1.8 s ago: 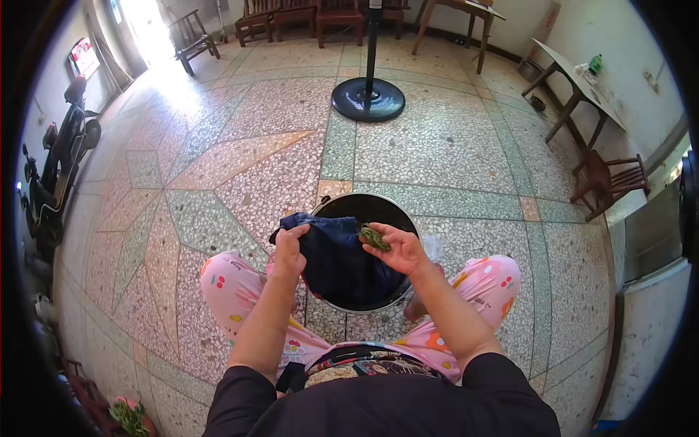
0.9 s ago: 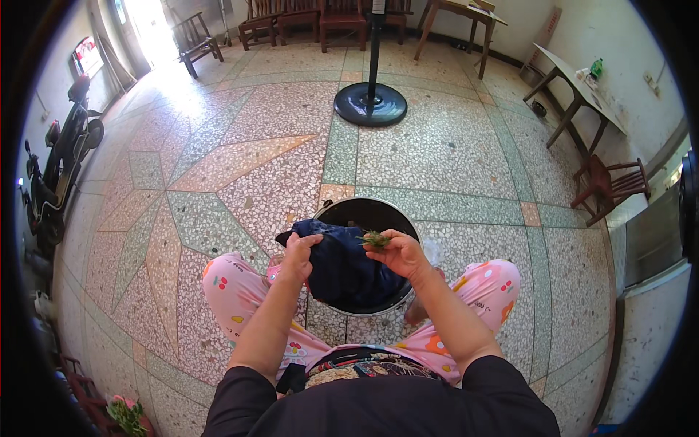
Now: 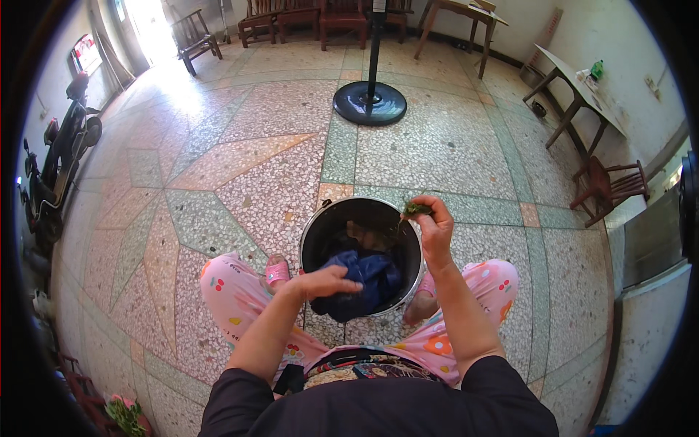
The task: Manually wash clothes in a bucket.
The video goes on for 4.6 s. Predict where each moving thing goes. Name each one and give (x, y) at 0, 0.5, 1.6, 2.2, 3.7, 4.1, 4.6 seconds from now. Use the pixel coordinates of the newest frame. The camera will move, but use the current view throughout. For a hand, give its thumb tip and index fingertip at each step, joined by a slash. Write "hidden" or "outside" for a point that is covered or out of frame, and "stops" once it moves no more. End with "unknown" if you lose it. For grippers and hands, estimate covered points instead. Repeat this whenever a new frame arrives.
dark blue garment: (358, 282) (355, 286) (353, 296) (356, 290) (363, 255) (375, 256) (370, 270)
bunch of green leaves: (414, 209) (403, 213) (326, 256) hidden hidden hidden hidden
left hand: (359, 283)/(353, 284) (380, 337)/(365, 332) (402, 349)/(397, 340) (385, 329)/(384, 324) (353, 250)/(354, 252) (342, 237)/(351, 238) (329, 253)/(334, 259)
right hand: (419, 213)/(414, 202) (411, 219)/(407, 210) (329, 255)/(324, 250) (385, 267)/(384, 264) (416, 229)/(421, 213) (391, 222)/(386, 212) (329, 279)/(329, 275)

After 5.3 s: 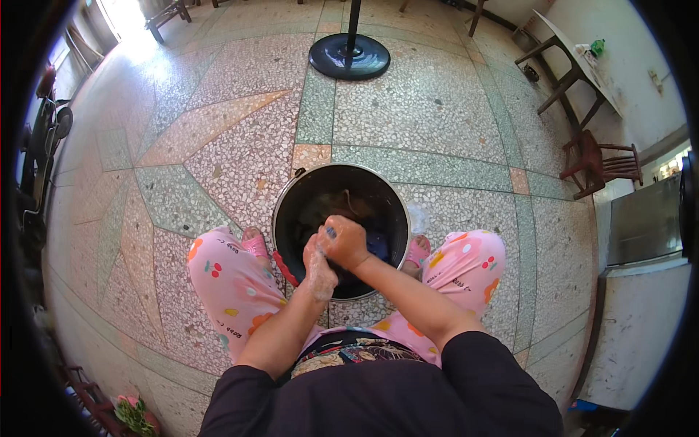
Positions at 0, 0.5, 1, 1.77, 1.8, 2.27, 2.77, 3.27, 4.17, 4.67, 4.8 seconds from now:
dark blue garment: (355, 260) (337, 245) (361, 248) (366, 250) (359, 260) (340, 255) (346, 251) (362, 249) (348, 256) (341, 246) (321, 236)
left hand: (318, 235)/(325, 232) (299, 211)/(313, 213) (319, 235)/(327, 234) (319, 228)/(333, 231) (320, 230)/(333, 233) (316, 225)/(327, 228) (291, 232)/(302, 229) (298, 245)/(313, 234) (322, 232)/(334, 235) (336, 227)/(334, 221) (291, 204)/(302, 203)
right hand: (320, 235)/(326, 234) (348, 203)/(345, 206) (317, 238)/(323, 236) (315, 241)/(321, 239) (321, 234)/(327, 233) (338, 216)/(342, 220) (294, 277)/(297, 267) (308, 256)/(314, 256) (334, 226)/(338, 229) (357, 197)/(345, 202) (344, 216)/(336, 222)

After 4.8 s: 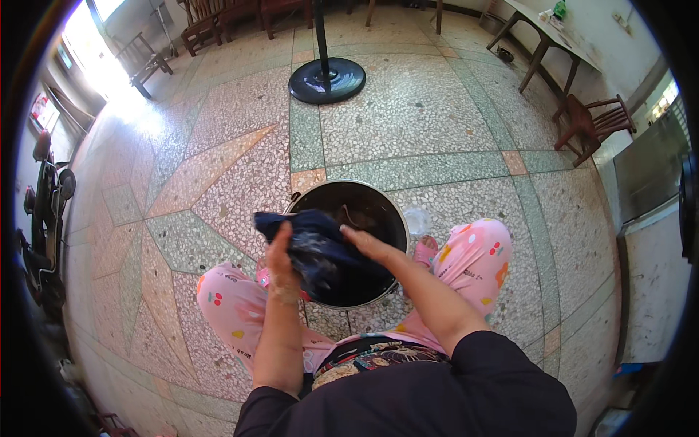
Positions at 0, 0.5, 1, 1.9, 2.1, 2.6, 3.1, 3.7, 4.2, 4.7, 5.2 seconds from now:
dark blue garment: (322, 251) (346, 255) (352, 262) (322, 250) (354, 248) (360, 259) (356, 263) (333, 255) (375, 260) (370, 260) (330, 259)
left hand: (287, 225)/(298, 223) (316, 237)/(328, 236) (312, 262)/(316, 251) (282, 223)/(293, 222) (322, 238)/(329, 235) (310, 262)/(320, 256) (314, 253)/(319, 249) (286, 237)/(295, 233) (331, 253)/(338, 249) (321, 259)/(326, 251) (297, 233)/(314, 228)
right hand: (342, 229)/(337, 237) (334, 251)/(328, 231) (306, 286)/(310, 284) (346, 253)/(343, 245) (371, 215)/(365, 211) (304, 271)/(312, 271) (304, 292)/(313, 293) (346, 249)/(344, 243) (331, 240)/(339, 245) (319, 258)/(325, 257) (353, 246)/(344, 238)

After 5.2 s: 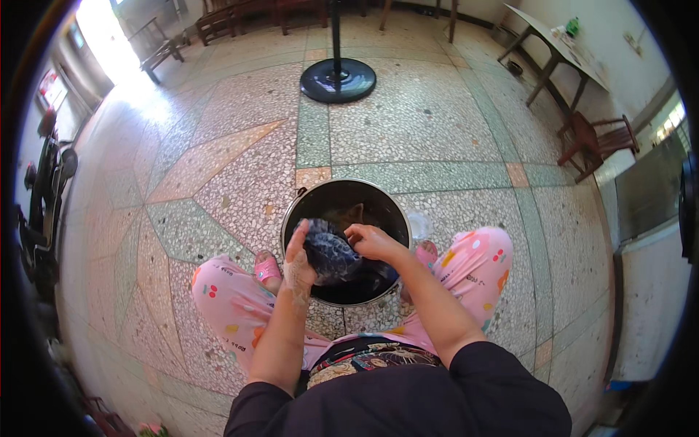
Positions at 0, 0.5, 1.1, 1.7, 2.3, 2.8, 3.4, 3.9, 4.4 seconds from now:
dark blue garment: (333, 256) (337, 251) (359, 241) (348, 264) (360, 279) (366, 257) (324, 241) (348, 253) (355, 265)
left hand: (303, 227)/(319, 224) (322, 233)/(331, 224) (328, 239)/(333, 232) (318, 256)/(320, 252) (337, 249)/(346, 256) (351, 238)/(357, 239) (306, 259)/(300, 231) (327, 241)/(336, 241) (316, 265)/(324, 262)
right hand: (356, 245)/(347, 237) (341, 266)/(343, 219) (398, 192)/(399, 186) (306, 308)/(301, 297) (343, 247)/(345, 248) (375, 216)/(376, 225) (357, 227)/(354, 236) (368, 225)/(361, 218) (314, 287)/(320, 277)

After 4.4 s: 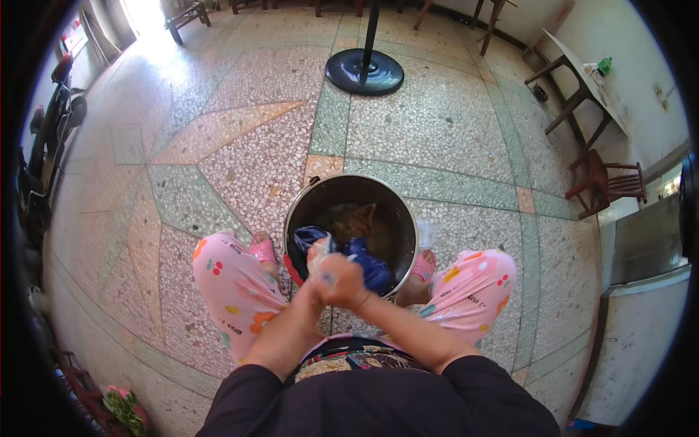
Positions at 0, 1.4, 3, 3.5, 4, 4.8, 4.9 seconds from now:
dark blue garment: (358, 264) (355, 264) (361, 270) (371, 255) (349, 248) (359, 272) (358, 272)
left hand: (317, 256)/(326, 255) (318, 250)/(329, 249) (334, 257)/(337, 255) (383, 268)/(369, 234) (334, 226)/(339, 225) (340, 248)/(343, 245) (339, 249)/(341, 245)
right hand: (315, 281)/(322, 271) (308, 289)/(312, 275) (334, 256)/(338, 251) (404, 211)/(396, 219) (380, 221)/(369, 233) (336, 247)/(342, 246) (332, 252)/(339, 251)

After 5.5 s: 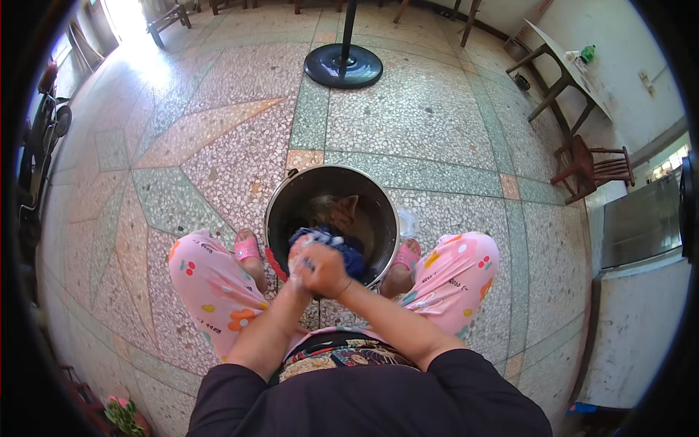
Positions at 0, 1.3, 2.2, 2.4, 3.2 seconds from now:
dark blue garment: (336, 251) (348, 254) (337, 260) (317, 247) (332, 255)
left hand: (299, 260)/(303, 254) (313, 245)/(316, 238) (322, 236)/(331, 231) (286, 220)/(286, 217) (316, 245)/(311, 236)
right hand: (299, 266)/(301, 259) (314, 252)/(323, 250) (339, 224)/(343, 227) (338, 237)/(335, 232) (298, 278)/(304, 268)

